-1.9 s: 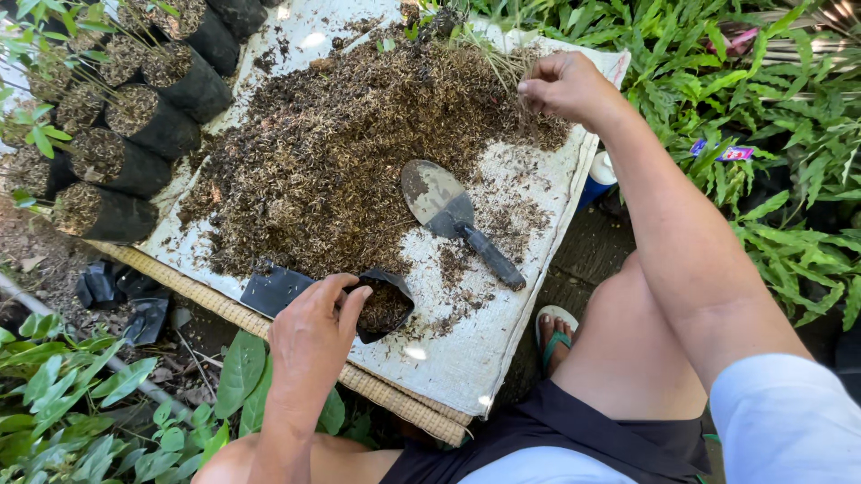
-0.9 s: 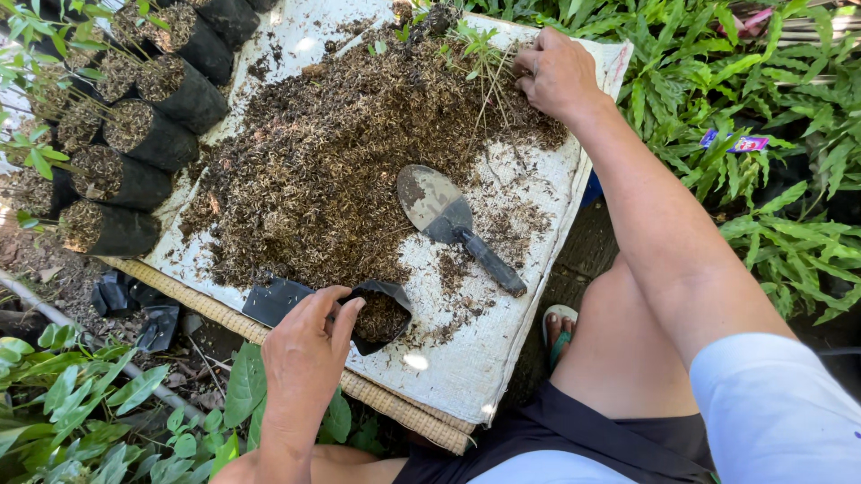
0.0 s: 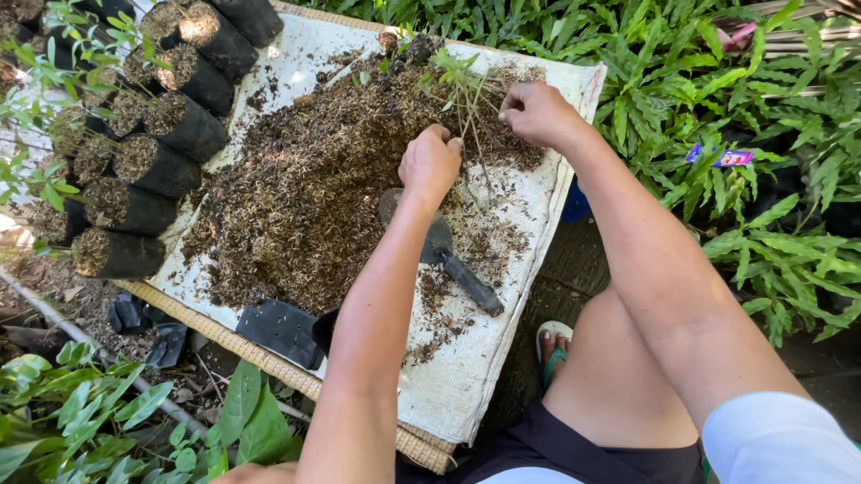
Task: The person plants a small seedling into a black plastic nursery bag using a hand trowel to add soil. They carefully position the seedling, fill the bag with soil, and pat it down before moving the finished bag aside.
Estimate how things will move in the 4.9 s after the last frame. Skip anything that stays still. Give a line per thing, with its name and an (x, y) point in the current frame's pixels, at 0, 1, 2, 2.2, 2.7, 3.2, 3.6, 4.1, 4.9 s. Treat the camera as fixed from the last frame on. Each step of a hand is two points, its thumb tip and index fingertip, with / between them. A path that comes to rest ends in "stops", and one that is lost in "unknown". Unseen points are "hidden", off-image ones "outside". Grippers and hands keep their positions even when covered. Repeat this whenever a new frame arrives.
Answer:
small bunch of leafy seedlings: (460, 86) (382, 86) (255, 260) (205, 308) (285, 305) (312, 292) (295, 288) (303, 282) (298, 303)
thin long-stemmed seedling: (474, 105) (403, 100) (391, 154) (371, 178) (394, 200) (401, 191) stops
left hand: (457, 139)/(447, 132) (402, 149)/(401, 155) (283, 325)/(302, 317) (262, 356)/(266, 345) (306, 349)/(305, 342) (327, 336)/(324, 331) (318, 339)/(313, 325) (326, 339)/(310, 307) (311, 338)/(312, 328)
right hand: (502, 117)/(500, 123) (579, 109)/(561, 112) (389, 211)/(387, 209) (352, 249)/(355, 253) (349, 307)/(347, 312) (344, 329)/(339, 335) (324, 333)/(319, 335) (325, 329)/(319, 331) (328, 333)/(321, 338)

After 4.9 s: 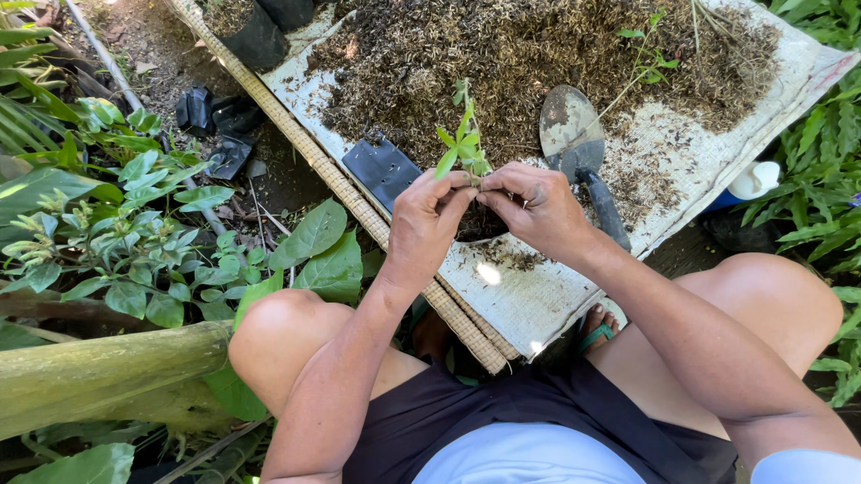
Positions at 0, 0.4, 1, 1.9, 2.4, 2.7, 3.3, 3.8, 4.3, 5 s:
small bunch of leafy seedlings: (465, 148) (465, 165) (464, 136) (461, 130) (477, 149) (473, 183) (454, 155) (464, 158) (438, 154) (434, 165)
left hand: (471, 187)/(480, 176) (473, 189)/(468, 199) (469, 182)/(478, 176) (459, 181)/(468, 170) (462, 182)/(464, 178) (465, 181)/(468, 177) (470, 184)/(477, 181) (471, 184)/(475, 188) (454, 184)/(464, 185) (448, 182)/(452, 180)
right hand: (485, 191)/(478, 192) (485, 193)/(482, 192) (484, 187)/(481, 187) (487, 183)/(484, 184) (487, 189)/(484, 189) (482, 200)/(478, 200) (485, 190)/(485, 189) (483, 183)/(485, 182) (500, 158)/(501, 167) (512, 155)/(503, 166)

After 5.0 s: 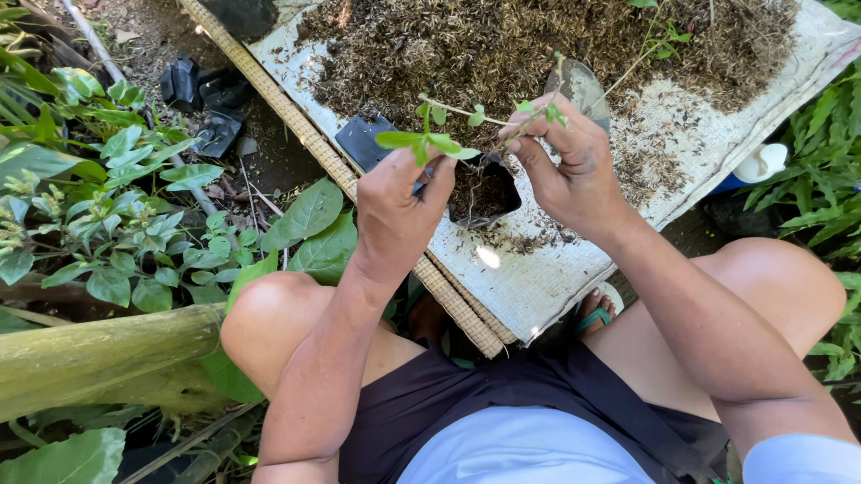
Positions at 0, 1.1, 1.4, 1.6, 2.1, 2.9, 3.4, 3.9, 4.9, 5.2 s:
small bunch of leafy seedlings: (433, 141) (416, 187) (442, 164) (452, 156) (461, 144) (456, 141) (452, 141) (465, 143) (464, 151) (470, 155)
left hand: (448, 160)/(452, 157) (443, 176)/(450, 163) (451, 178)/(453, 179) (455, 180)/(455, 182) (465, 167)/(468, 161) (472, 171)/(468, 171) (467, 169)/(465, 170) (470, 169)/(474, 163) (476, 170)/(476, 171) (475, 170)/(479, 169)
right hand: (516, 131)/(506, 143) (517, 133)/(510, 128) (500, 146)/(489, 154) (487, 162)/(482, 170) (482, 159)/(482, 167) (483, 162)/(481, 162) (488, 171)/(483, 172) (488, 172)/(486, 170) (482, 178)/(486, 182) (485, 176)/(492, 182)

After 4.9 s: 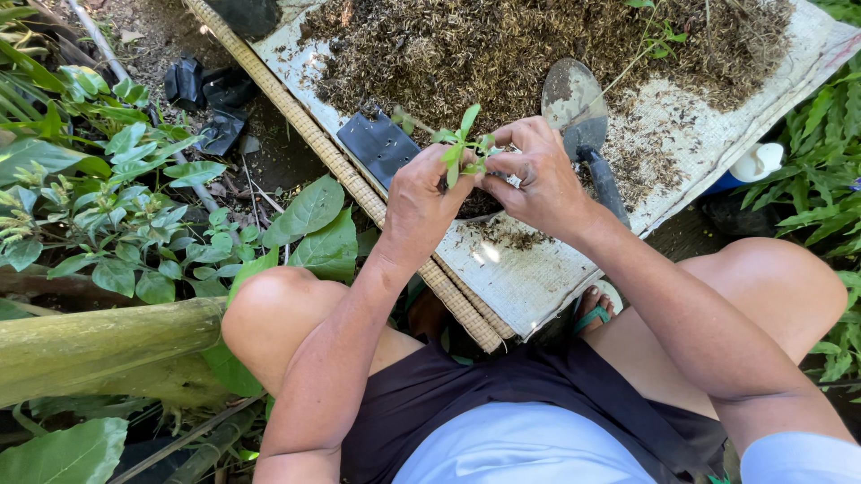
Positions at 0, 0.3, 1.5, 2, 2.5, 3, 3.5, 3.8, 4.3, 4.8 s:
metal hand trowel with black handle: (581, 126) (581, 126) (613, 141) (618, 172) (595, 167) (566, 134) (587, 155) (574, 160) (544, 141) (526, 103)
right hand: (481, 173)/(485, 176) (483, 171)/(490, 177) (639, 184)/(637, 184) (653, 210)/(644, 201) (623, 190)/(629, 174) (600, 159)/(604, 141) (641, 182)/(631, 147) (613, 204)/(614, 166) (573, 171)/(577, 152) (485, 165)/(494, 152)

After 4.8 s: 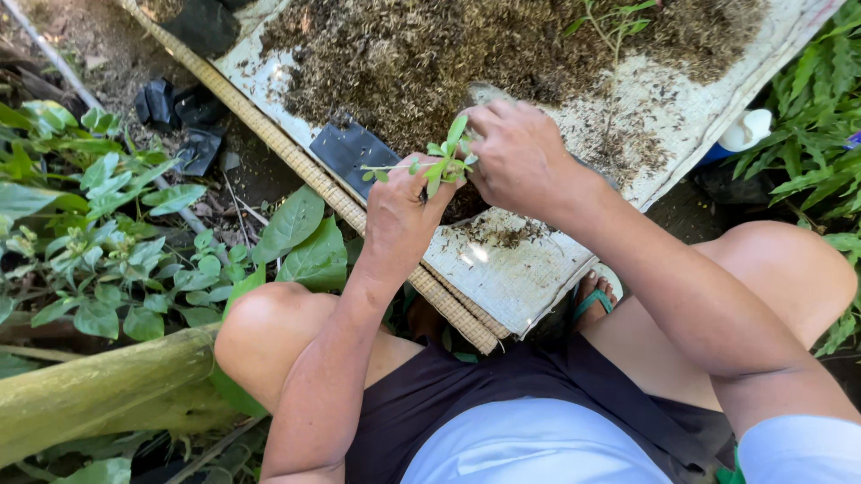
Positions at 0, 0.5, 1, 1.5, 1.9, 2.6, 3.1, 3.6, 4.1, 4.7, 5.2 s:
metal hand trowel with black handle: (492, 97) (492, 97) (538, 129) (518, 134) (557, 128) (558, 146) (526, 129) (568, 177) (533, 206) (579, 128) (536, 117)
left hand: (455, 174)/(458, 176) (456, 176)/(457, 183) (457, 177)/(458, 183) (458, 179)/(450, 173) (458, 182)/(450, 179) (451, 183)/(445, 180) (450, 172)/(451, 177) (457, 172)/(447, 158) (459, 172)/(452, 157) (460, 186)/(453, 180) (450, 179)/(447, 180)
right hand: (459, 167)/(467, 152) (499, 147)/(482, 142) (599, 153)/(609, 144) (553, 143)/(573, 141) (618, 145)/(617, 114) (601, 154)/(625, 145) (570, 145)/(575, 125) (664, 164)/(647, 131) (599, 173)/(597, 153) (625, 140)/(653, 130) (586, 132)/(590, 117)

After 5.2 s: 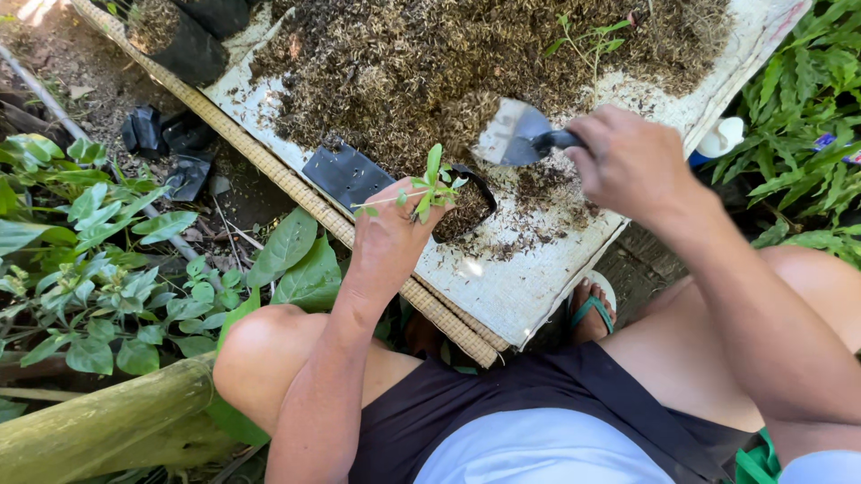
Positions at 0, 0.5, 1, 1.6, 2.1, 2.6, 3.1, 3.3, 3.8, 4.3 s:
metal hand trowel with black handle: (522, 136) (518, 161) (520, 138) (512, 132) (517, 140) (551, 225) (540, 234) (575, 191) (506, 135) (485, 153)
small bunch of leafy seedlings: (430, 187) (434, 187) (435, 188) (436, 186) (431, 173) (442, 148) (448, 153) (443, 158) (428, 181) (428, 180)
left hand: (444, 199)/(440, 200) (455, 201)/(441, 203) (449, 200)/(439, 207) (450, 188)/(451, 195) (442, 192)/(440, 196) (457, 179)/(446, 170) (459, 182)/(452, 164) (456, 187)/(450, 176) (448, 192)/(444, 202) (439, 190)/(441, 198)
right hand: (570, 148)/(573, 134) (589, 170)/(567, 170) (603, 155)/(575, 153) (546, 139)/(552, 134) (569, 148)/(563, 139) (636, 211)/(617, 180) (619, 207)/(598, 187) (667, 186)/(650, 160) (549, 150)/(552, 145) (524, 162)/(532, 159)

